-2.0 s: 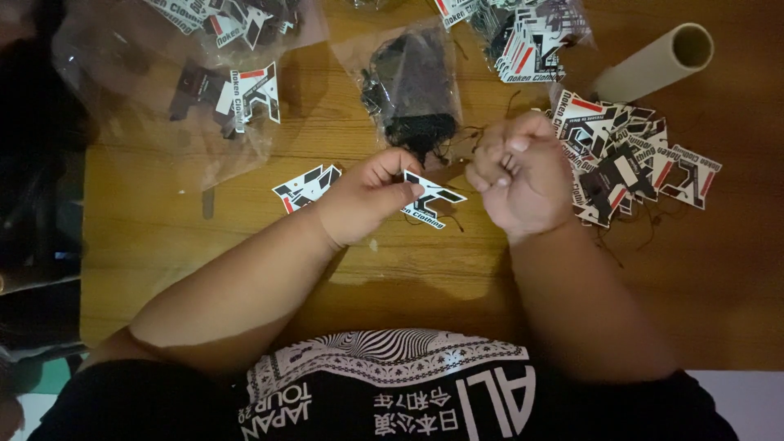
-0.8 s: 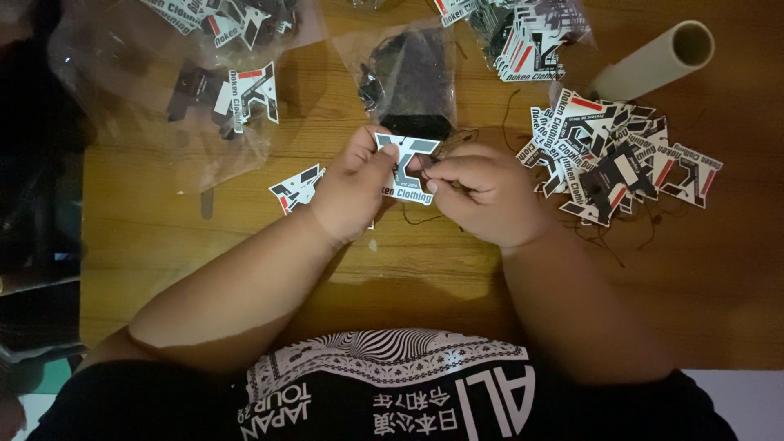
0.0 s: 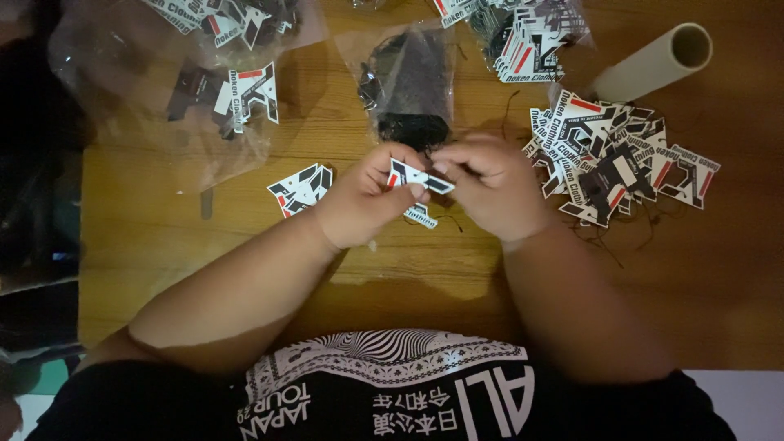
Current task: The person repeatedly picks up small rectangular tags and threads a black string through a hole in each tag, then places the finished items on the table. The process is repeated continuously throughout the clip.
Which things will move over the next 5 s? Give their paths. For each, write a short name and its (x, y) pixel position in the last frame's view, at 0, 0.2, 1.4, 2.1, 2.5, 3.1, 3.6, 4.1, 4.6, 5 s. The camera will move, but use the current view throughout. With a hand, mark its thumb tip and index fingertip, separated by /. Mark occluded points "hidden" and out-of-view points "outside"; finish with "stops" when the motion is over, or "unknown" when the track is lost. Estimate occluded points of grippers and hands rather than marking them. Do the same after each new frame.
white, black and red clothing tag: (416, 191) (408, 176) (407, 174) (405, 176) (409, 181) (411, 200) (421, 212) (401, 160) (590, 126) (609, 116)
thin black string: (430, 163) (425, 176) (421, 185) (419, 182) (431, 176) (426, 198) (438, 202) (414, 167) hidden hidden
left hand: (418, 188)/(422, 164) (411, 170)/(411, 149) (402, 168)/(401, 149) (407, 168)/(405, 149) (412, 192)/(417, 169) (434, 213)/(419, 201) (438, 217)/(425, 216) (405, 156)/(382, 136) (574, 120)/(569, 70) (454, 112)/(454, 56)
right hand: (437, 165)/(432, 160) (429, 178)/(422, 175) (421, 191)/(421, 183) (423, 188)/(422, 183) (441, 171)/(430, 172) (431, 194)/(430, 189) (437, 206)/(444, 201) (425, 196)/(427, 183) (409, 157)/(407, 158) (392, 174)/(388, 166)

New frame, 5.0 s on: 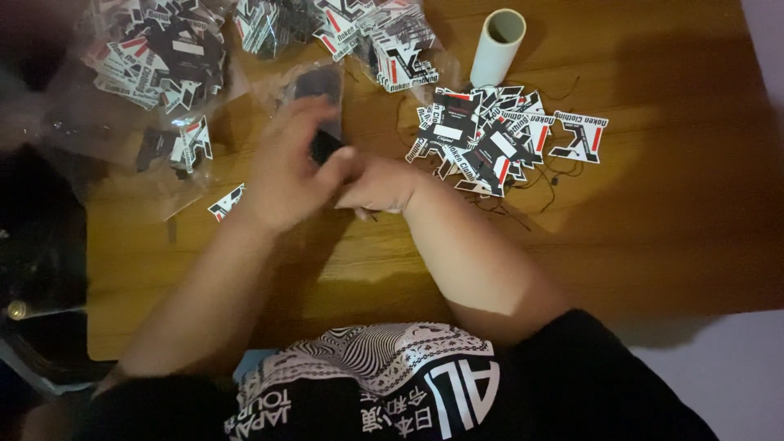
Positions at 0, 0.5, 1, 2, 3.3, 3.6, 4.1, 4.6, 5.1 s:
white, black and red clothing tag: (259, 202) (259, 202) (268, 195) (326, 234) (327, 235) (309, 202) (297, 185) (295, 195) (296, 195)
thin black string: hidden hidden (335, 162) (355, 160) (373, 176) (396, 156) (363, 187) stops
left hand: (352, 148)/(337, 106) (278, 240)/(251, 176) (281, 220)/(250, 174) (351, 253)/(344, 198) (361, 227)/(363, 222) (332, 193)/(336, 192) (329, 194)/(326, 190) (342, 199)/(343, 193) (342, 195)/(344, 193)
right hand: (334, 207)/(331, 201) (330, 156)/(335, 154) (336, 175)/(339, 170) (370, 122)/(372, 121) (386, 161)/(385, 167) (408, 134)/(403, 118) (348, 197)/(350, 194) stops

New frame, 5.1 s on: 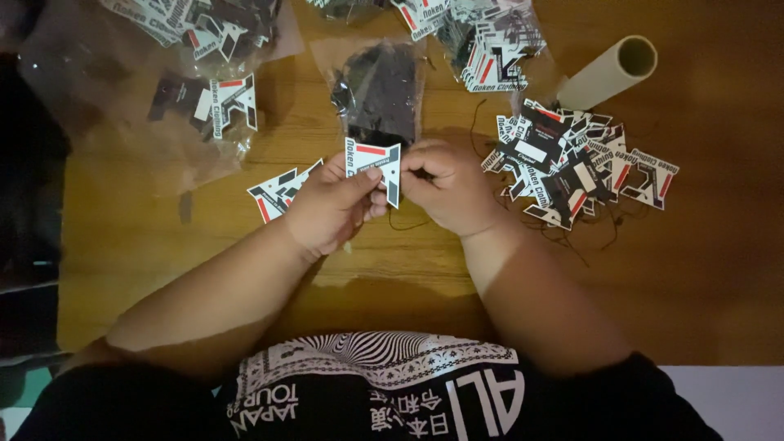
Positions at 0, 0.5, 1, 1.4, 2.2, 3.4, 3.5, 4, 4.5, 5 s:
white, black and red clothing tag: (374, 172) (372, 171) (373, 171) (374, 177) (367, 171) (382, 188) (381, 185) (387, 193) (384, 199) (382, 192)
thin black string: (408, 172) (406, 169) (407, 166) (415, 156) (413, 156) (401, 179) (402, 180) (412, 170) (400, 168) (406, 177)
left hand: (378, 171)/(378, 168) (380, 172)/(380, 168) (384, 174)/(380, 169) (383, 181)/(382, 176) (366, 164)/(371, 161) (378, 176)/(379, 164) (376, 173)/(375, 163) (383, 188)/(384, 173) stops
right hand: (391, 176)/(393, 170) (396, 173)/(394, 170) (397, 178)/(401, 125) (419, 155)/(419, 128) (422, 160)/(419, 146) (397, 185)/(400, 179) (399, 186)/(397, 180) (412, 173)/(408, 165) (406, 175)/(402, 170) (407, 176)/(402, 175)

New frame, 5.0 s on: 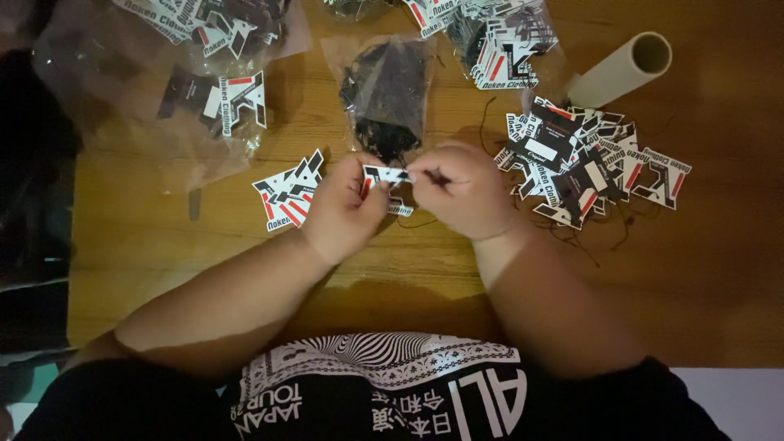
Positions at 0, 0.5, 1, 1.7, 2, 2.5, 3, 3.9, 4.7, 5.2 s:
white, black and red clothing tag: (386, 190) (373, 183) (373, 176) (373, 183) (380, 187) (389, 218) (383, 216) (546, 175) (546, 175) hidden
white, black and red clothing tag: (301, 181) (301, 181) (301, 181) (301, 181) (301, 181) (301, 181) (301, 181) (301, 181) (312, 168) (316, 170)
thin black string: (410, 175) (393, 184) (401, 177) (397, 181) (403, 179) (397, 192) hidden hidden hidden hidden
left hand: (382, 189)/(381, 173) (358, 168)/(359, 156) (366, 166)/(367, 152) (380, 176)/(365, 164) (387, 194)/(381, 179) (404, 224)/(386, 197) (400, 223)/(386, 208) (439, 156)/(437, 82) (313, 194)/(285, 139) (301, 204)/(291, 137)
right hand: (411, 174)/(407, 173) (395, 191)/(392, 188) (402, 182)/(395, 179) (398, 196)/(396, 193) (409, 186)/(402, 180) (408, 194)/(404, 195) (389, 198)/(394, 169) (378, 149)/(366, 136) (455, 150)/(443, 159) (423, 136)/(424, 146)

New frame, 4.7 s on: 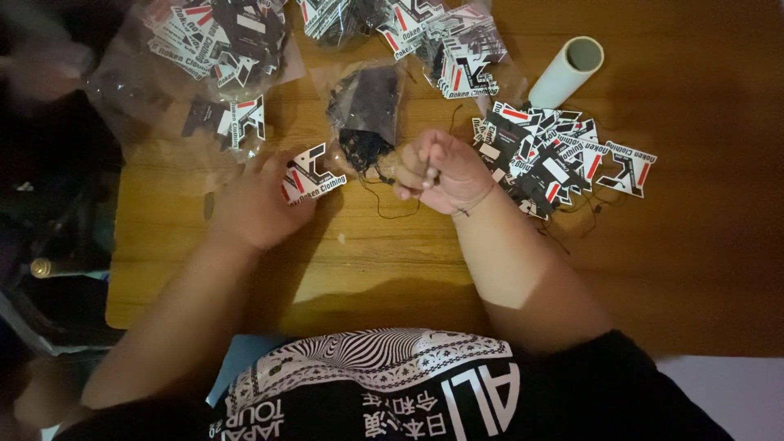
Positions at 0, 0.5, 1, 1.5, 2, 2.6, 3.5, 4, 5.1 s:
white, black and red clothing tag: (312, 175) (313, 175) (386, 178) (390, 190) (397, 187) (393, 177) (394, 193) (399, 197) (399, 191)
thin black string: (410, 172) (413, 168) (419, 168) (425, 168) (431, 167) (414, 184) (421, 173) hidden hidden
left hand: (316, 200)/(293, 153) (303, 208)/(295, 150) (375, 205)/(375, 149) (385, 185)/(395, 173) (397, 199)/(403, 195) (394, 190)/(397, 185) (393, 194)/(409, 185) (396, 195)/(409, 186) (395, 192)/(398, 183)
right hand: (436, 153)/(426, 162) (412, 144)/(413, 153) (390, 163)/(395, 161) (386, 200)/(392, 194) (437, 154)/(431, 161) (406, 195)/(403, 174) (408, 178)/(407, 168) (400, 190)/(401, 183) (410, 182)/(406, 167)

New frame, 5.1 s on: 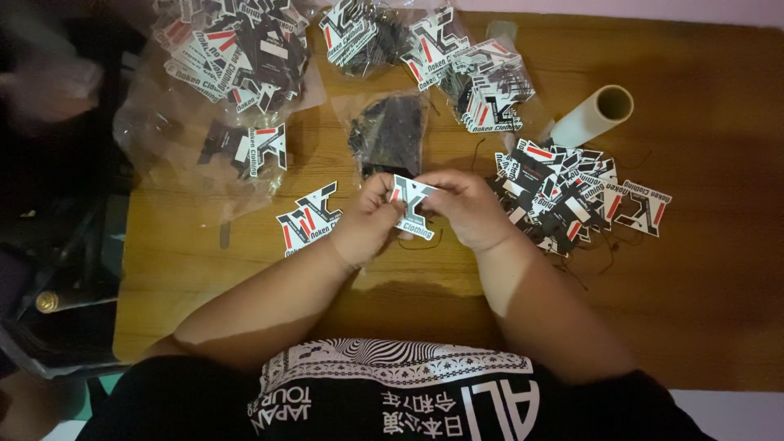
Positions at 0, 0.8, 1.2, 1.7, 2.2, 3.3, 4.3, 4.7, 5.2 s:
white, black and red clothing tag: (412, 206) (404, 219) (396, 196) (390, 193) (396, 207) (406, 222) (389, 201) (389, 201) (397, 227)
thin black string: hidden (492, 176) (409, 194) (408, 198) (428, 191) (431, 184) (406, 203) (401, 212) (411, 212)
left hand: (402, 204)/(406, 195) (393, 213)/(399, 199) (386, 191)/(388, 175) (387, 196)/(384, 180) (397, 209)/(391, 188) (411, 221)/(413, 205) (401, 204)/(397, 194) (387, 192)/(382, 184) (414, 229)/(398, 215)
right hand: (421, 196)/(415, 179) (507, 142)/(494, 150) (410, 203)/(404, 188) (405, 208)/(411, 200) (421, 193)/(418, 183) (435, 175)/(434, 171) (411, 201)/(405, 200) (401, 215)/(400, 214) (413, 209)/(415, 214)

